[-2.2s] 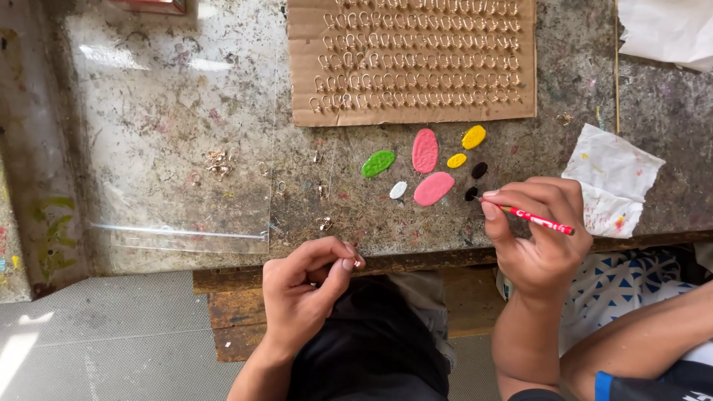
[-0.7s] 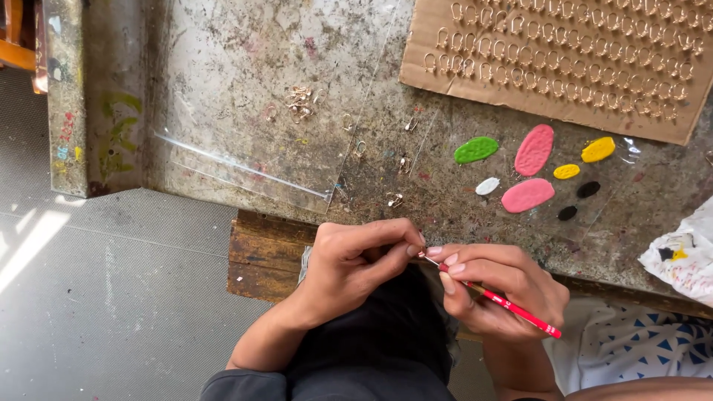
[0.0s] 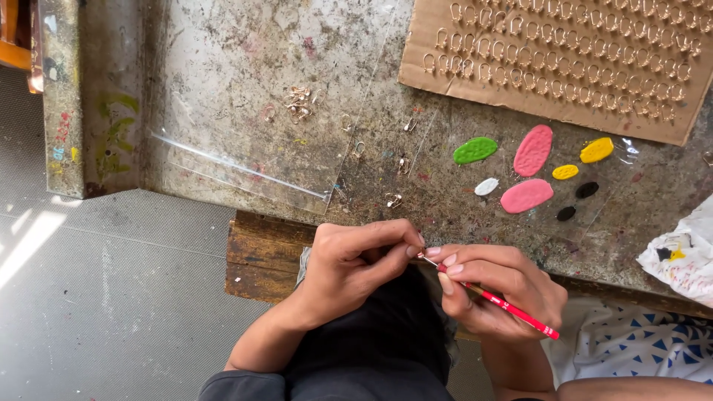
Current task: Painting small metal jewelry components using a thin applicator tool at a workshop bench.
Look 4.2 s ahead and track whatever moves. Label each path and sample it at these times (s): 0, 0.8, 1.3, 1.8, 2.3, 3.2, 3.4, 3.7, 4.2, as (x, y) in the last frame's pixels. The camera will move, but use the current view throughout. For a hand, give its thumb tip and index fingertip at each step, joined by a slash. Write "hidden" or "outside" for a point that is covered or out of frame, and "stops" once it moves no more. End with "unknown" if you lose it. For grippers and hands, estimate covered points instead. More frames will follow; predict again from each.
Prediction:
thin red applicator tool: (492, 299) (489, 301) (488, 301) (488, 301) (491, 301) (488, 301) (487, 302) (487, 301) (496, 323)
right hand: (447, 272)/(451, 272) (445, 276)/(451, 275) (445, 276)/(450, 274) (444, 275)/(450, 274) (448, 275)/(452, 277) (444, 279)/(449, 277) (444, 281)/(450, 275) (443, 278)/(449, 275) (455, 301)/(474, 301)

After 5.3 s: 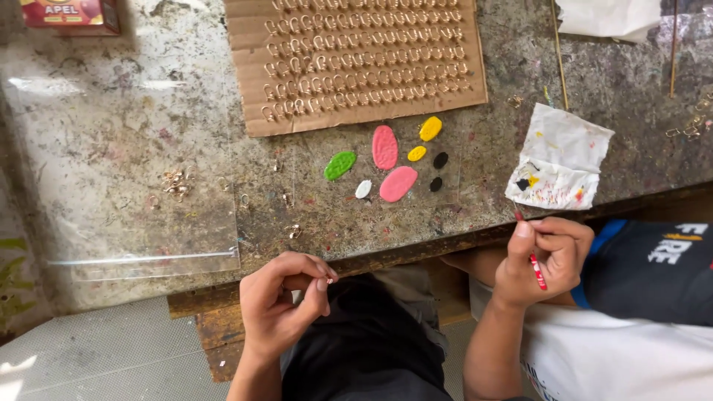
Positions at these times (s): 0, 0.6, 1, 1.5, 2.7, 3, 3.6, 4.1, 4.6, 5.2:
thin red applicator tool: (530, 251) (475, 177) (465, 171) (479, 176) (377, 275) stops
small gold earring piece: (330, 281) (329, 267) (326, 258) stops
left hand: (322, 273)/(320, 278) (320, 264)/(318, 270) (316, 254)/(312, 256) stops
right hand: (529, 222)/(532, 249) (443, 155)/(450, 163) (432, 151)/(440, 159) (447, 154)/(454, 161) (343, 267)/(349, 262) stops

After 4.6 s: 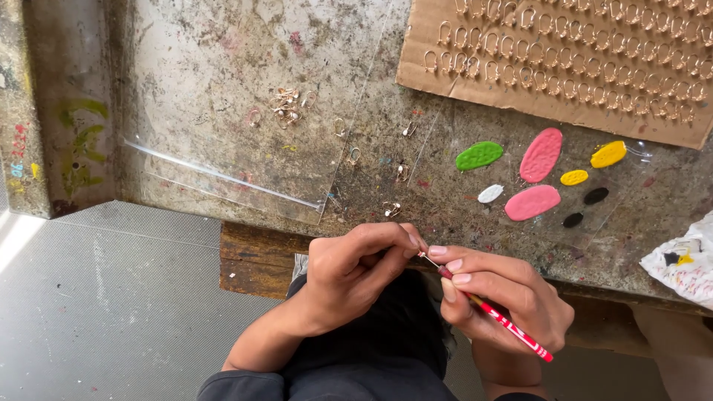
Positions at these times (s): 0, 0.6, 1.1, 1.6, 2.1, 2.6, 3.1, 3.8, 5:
thin red applicator tool: (489, 310) (490, 310) (490, 310) (489, 310) (490, 310) (489, 310) (489, 311) (489, 311) (510, 327)
right hand: (448, 282)/(460, 283) (448, 282)/(459, 282) (449, 282)/(460, 281) (446, 285)/(458, 284) (448, 282)/(460, 283) (448, 285)/(459, 284) (449, 284)/(461, 283) (448, 285)/(459, 284) (477, 288)/(488, 293)

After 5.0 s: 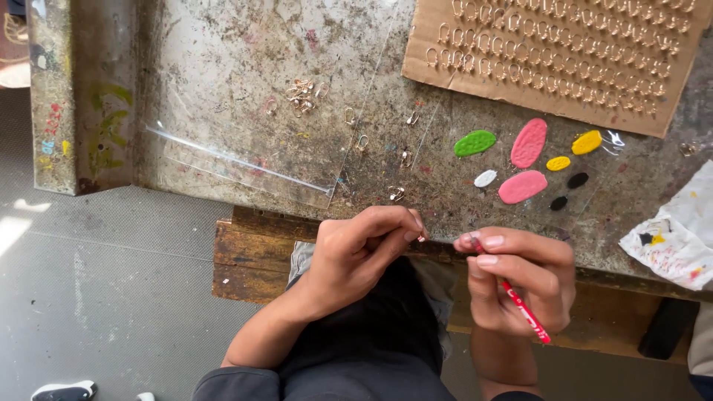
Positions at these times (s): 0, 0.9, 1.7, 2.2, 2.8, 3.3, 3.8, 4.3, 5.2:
thin red applicator tool: (509, 288) (658, 192) (642, 198) (643, 197) (649, 230) (503, 265) stops
right hand: (478, 256)/(487, 261) (624, 159)/(631, 166) (602, 164)/(612, 173) (602, 162)/(611, 174) (604, 198)/(619, 198) (454, 240)/(463, 252) (450, 238)/(456, 245) (451, 237)/(457, 245) (454, 245)/(466, 248)

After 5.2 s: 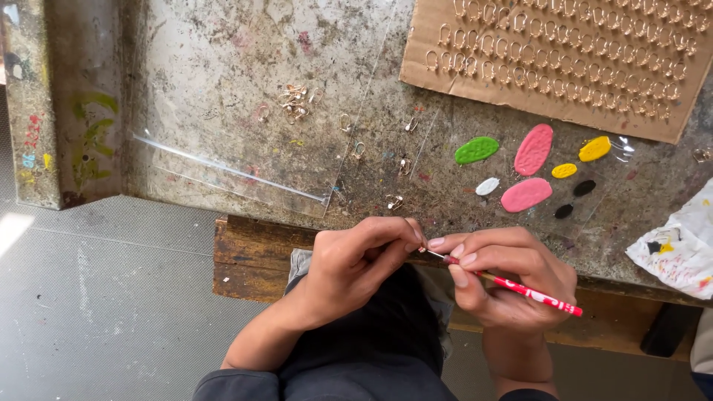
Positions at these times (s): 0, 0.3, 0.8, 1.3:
thin red applicator tool: (504, 283) (526, 302) (662, 326) (655, 341)
small gold earring piece: (422, 250) (422, 251) (431, 255) (434, 286)
left hand: (409, 244)/(413, 239) (409, 244)/(413, 242) (417, 246)/(421, 249) (426, 280)/(422, 283)
right hand: (455, 260)/(468, 264) (483, 273)/(504, 274) (664, 291)/(663, 307) (663, 316)/(667, 316)

